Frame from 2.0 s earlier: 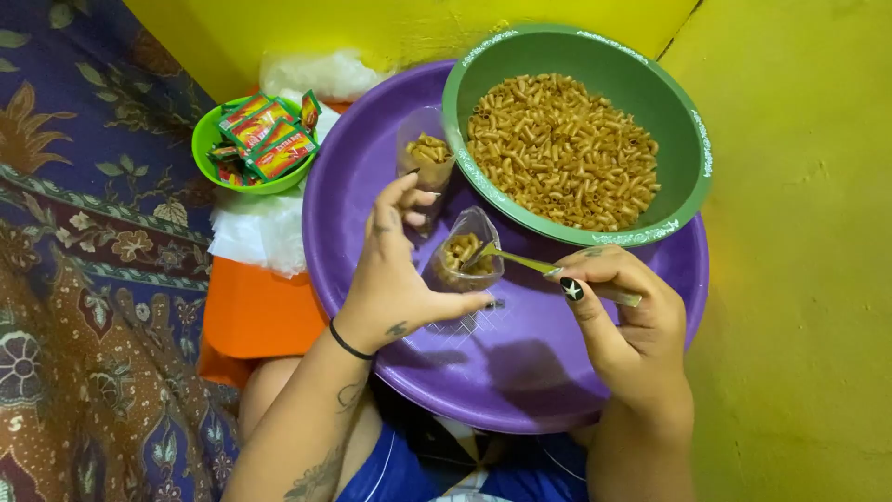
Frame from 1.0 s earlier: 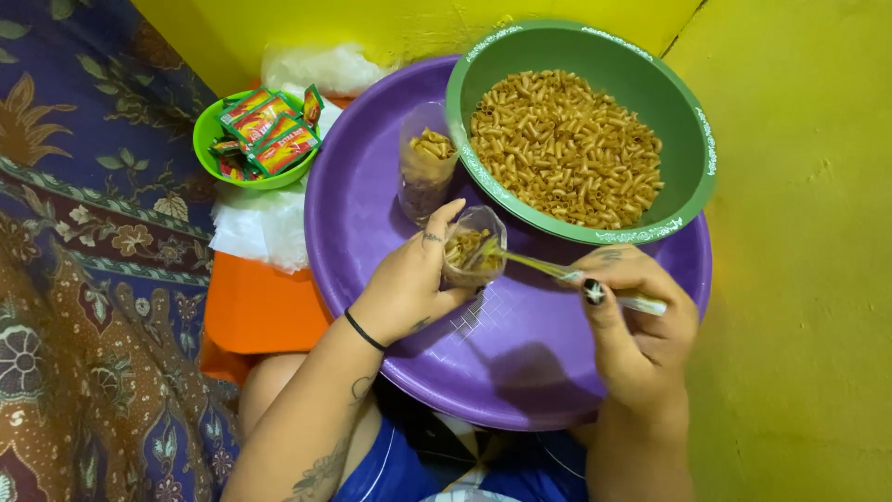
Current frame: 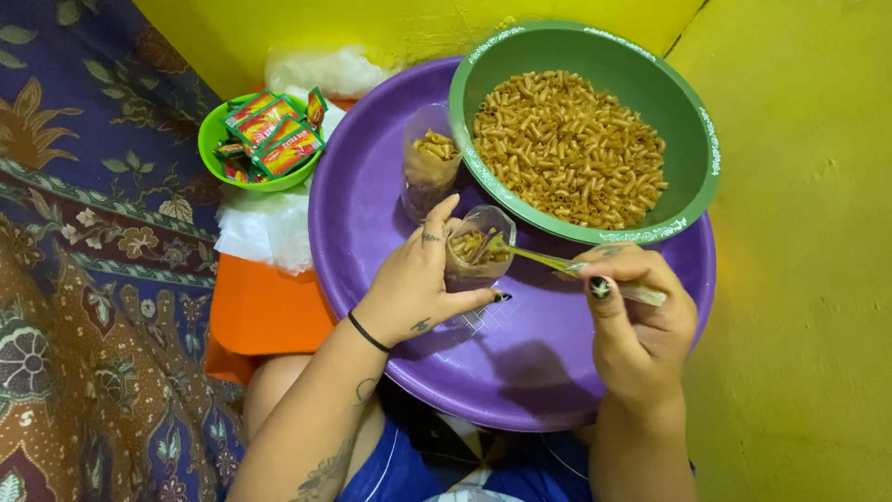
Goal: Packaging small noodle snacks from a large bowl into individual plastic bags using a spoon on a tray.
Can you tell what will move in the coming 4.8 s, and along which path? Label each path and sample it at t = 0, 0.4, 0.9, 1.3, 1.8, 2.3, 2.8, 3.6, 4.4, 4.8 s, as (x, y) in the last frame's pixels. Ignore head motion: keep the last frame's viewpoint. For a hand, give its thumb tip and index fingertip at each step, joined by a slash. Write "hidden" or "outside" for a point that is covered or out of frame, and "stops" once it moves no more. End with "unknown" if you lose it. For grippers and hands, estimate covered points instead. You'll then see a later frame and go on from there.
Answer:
metal spoon: (555, 264) (563, 250) (658, 196) (632, 179) (577, 188) (584, 190) (594, 211) (580, 253) (581, 261) (630, 206)
left hand: (487, 298)/(454, 197) (483, 297)/(452, 196) (486, 287)/(474, 246) (492, 284)/(474, 249) (498, 283)/(484, 264) (503, 287)/(472, 205) (493, 292)/(453, 200) (480, 305)/(460, 207) (487, 301)/(458, 208) (496, 308)/(452, 195)
right hand: (595, 275)/(580, 275) (607, 262)/(592, 264) (732, 202)/(731, 189) (663, 197)/(650, 171) (605, 193)/(586, 188) (651, 187)/(626, 187) (679, 213)/(661, 207) (650, 283)/(629, 270) (629, 276)/(616, 274) (726, 254)/(695, 231)

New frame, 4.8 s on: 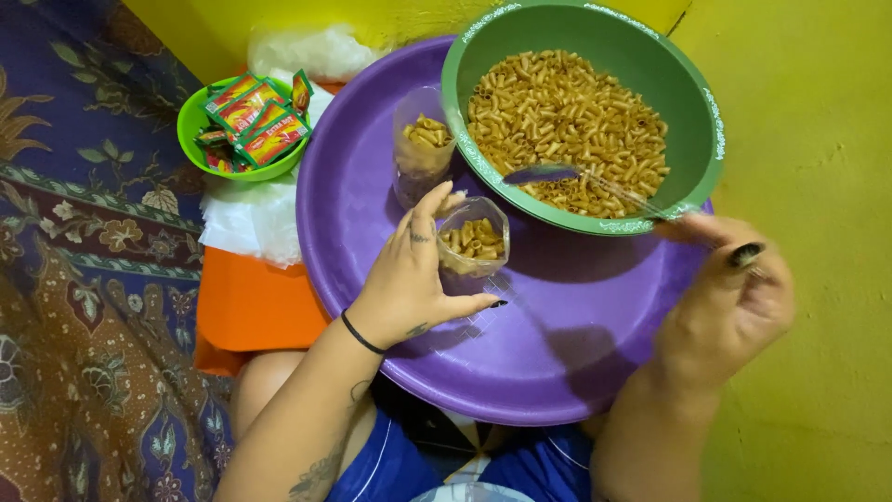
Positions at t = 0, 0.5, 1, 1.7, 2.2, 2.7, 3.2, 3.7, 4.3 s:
metal spoon: (630, 195) (656, 174) (589, 186) (596, 198) (573, 219) (541, 252) (569, 258) (625, 217) (635, 178)
left hand: (491, 302)/(444, 184) (482, 272)/(478, 262) (495, 283)/(472, 216) (483, 289)/(454, 197) (482, 283)/(453, 200) (481, 278)/(457, 201) (484, 278)/(453, 205) (477, 262)/(457, 260) (482, 276)/(475, 235)
right hand: (732, 246)/(699, 221) (696, 180)/(688, 162) (619, 191)/(600, 182) (683, 212)/(668, 201) (651, 241)/(641, 215) (590, 304)/(583, 272) (608, 278)/(586, 275) (678, 248)/(667, 230) (661, 205)/(656, 179)

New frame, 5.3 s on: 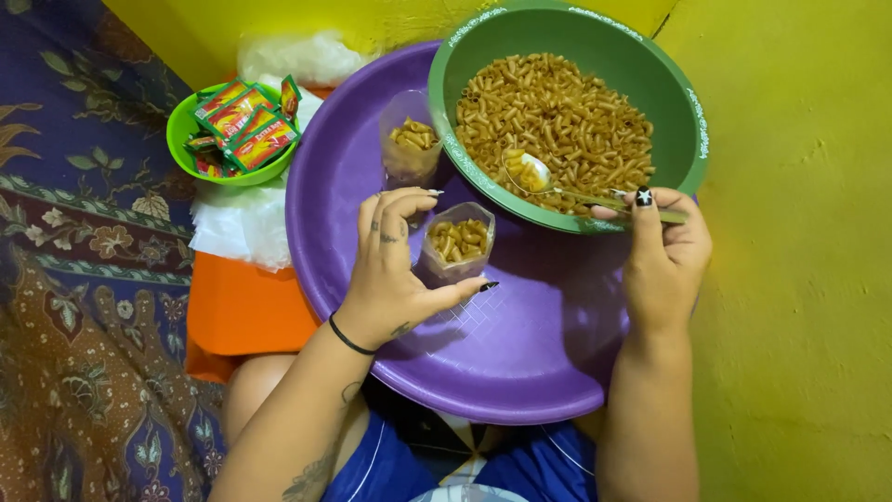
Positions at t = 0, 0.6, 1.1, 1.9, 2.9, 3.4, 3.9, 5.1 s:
metal spoon: (592, 199) (561, 226) (567, 250) (549, 261) (562, 265) (560, 262) (561, 265) (701, 155)
clear plastic bag of noodle snacks: (457, 247) (458, 249) (456, 247) (455, 248) (454, 255) (458, 259) (464, 264) (460, 266)
left hand: (483, 281)/(434, 208) (471, 279)/(435, 196) (471, 287)/(423, 187) (465, 291)/(419, 186) (458, 299)/(434, 199) (458, 311)/(438, 209) (459, 318)/(448, 209) (454, 317)/(442, 198)
right hand: (648, 199)/(637, 202) (617, 237)/(609, 241) (602, 284)/(599, 276) (582, 283)/(579, 275) (597, 286)/(592, 279) (596, 280)/(591, 273) (607, 273)/(589, 278) (780, 169)/(770, 149)

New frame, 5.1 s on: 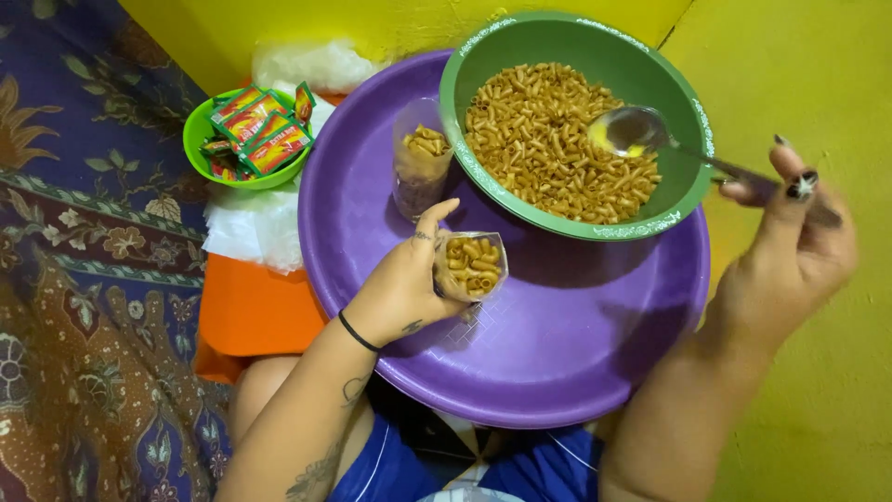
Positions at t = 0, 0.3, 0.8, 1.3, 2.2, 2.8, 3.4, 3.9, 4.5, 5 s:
metal spoon: (714, 163) (662, 171) (591, 191) (597, 193) (595, 224) (593, 277) (584, 273) (559, 273) (672, 204) (597, 199)
left hand: (464, 319)/(454, 202) (475, 320)/(456, 201) (486, 283)/(466, 277) (496, 306)/(462, 225) (487, 312)/(460, 208) (468, 309)/(468, 223) (477, 313)/(461, 209) (469, 315)/(463, 215) (497, 308)/(466, 222) (492, 282)/(483, 281)
right hand: (793, 178)/(782, 158) (689, 179)/(682, 164) (623, 187)/(610, 188) (655, 181)/(644, 187) (674, 248)/(656, 228) (670, 298)/(645, 283) (640, 288)/(623, 282) (597, 282)/(587, 277) (713, 197)/(711, 188) (626, 205)/(620, 202)

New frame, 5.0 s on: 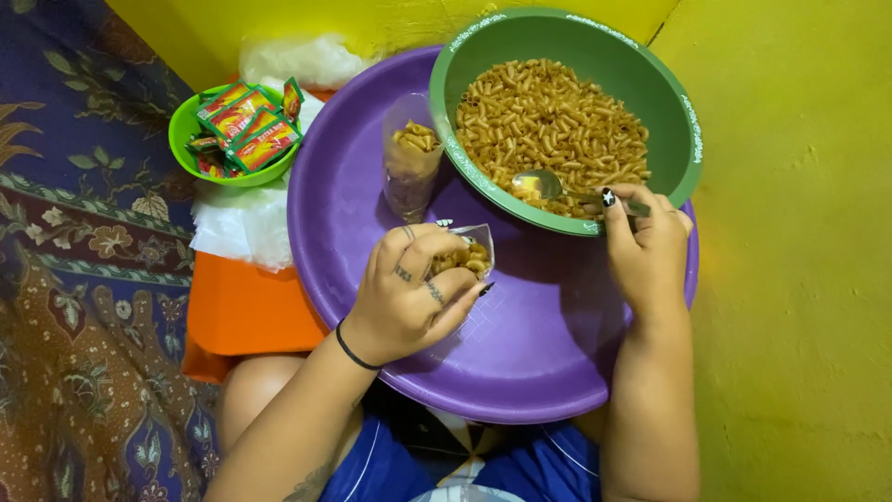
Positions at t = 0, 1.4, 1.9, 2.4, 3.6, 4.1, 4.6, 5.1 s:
metal spoon: (585, 197) (613, 207) (581, 235) (555, 271) (652, 183) (643, 176) (577, 171) (579, 182)
left hand: (482, 280)/(473, 279) (482, 300)/(445, 211) (479, 304)/(443, 201) (481, 315)/(447, 206) (490, 285)/(470, 273) (459, 273)/(447, 239) (466, 265)/(465, 251) (468, 272)/(463, 247)
right hand: (613, 202)/(608, 199) (662, 205)/(665, 201) (630, 254)/(621, 240) (589, 288)/(573, 275) (697, 189)/(700, 180) (660, 189)/(649, 167) (598, 178)/(600, 177) (612, 192)/(609, 185)

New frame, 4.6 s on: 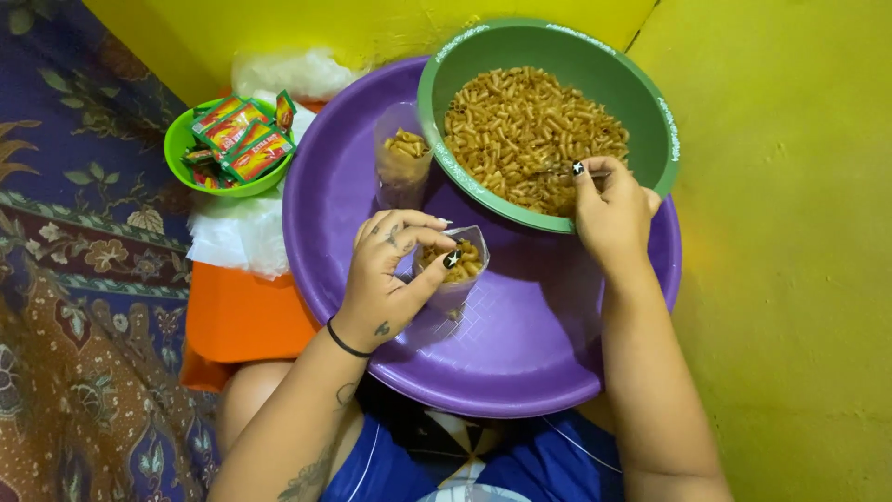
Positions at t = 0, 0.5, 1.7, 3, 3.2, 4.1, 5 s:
metal spoon: (560, 170) (561, 180) (550, 235) (568, 208) (572, 214) (584, 177) (584, 177)
left hand: (455, 261)/(453, 248) (457, 268)/(452, 244) (426, 253)/(426, 244) (433, 250)/(417, 223) (430, 256)/(422, 226) (418, 243)/(422, 237) (450, 287)/(447, 272)
right hand: (581, 176)/(582, 175) (593, 188)/(590, 181) (606, 266)/(593, 237) (584, 209)/(581, 204) (592, 216)/(600, 197) (507, 229)/(499, 209) (515, 277)/(501, 252)

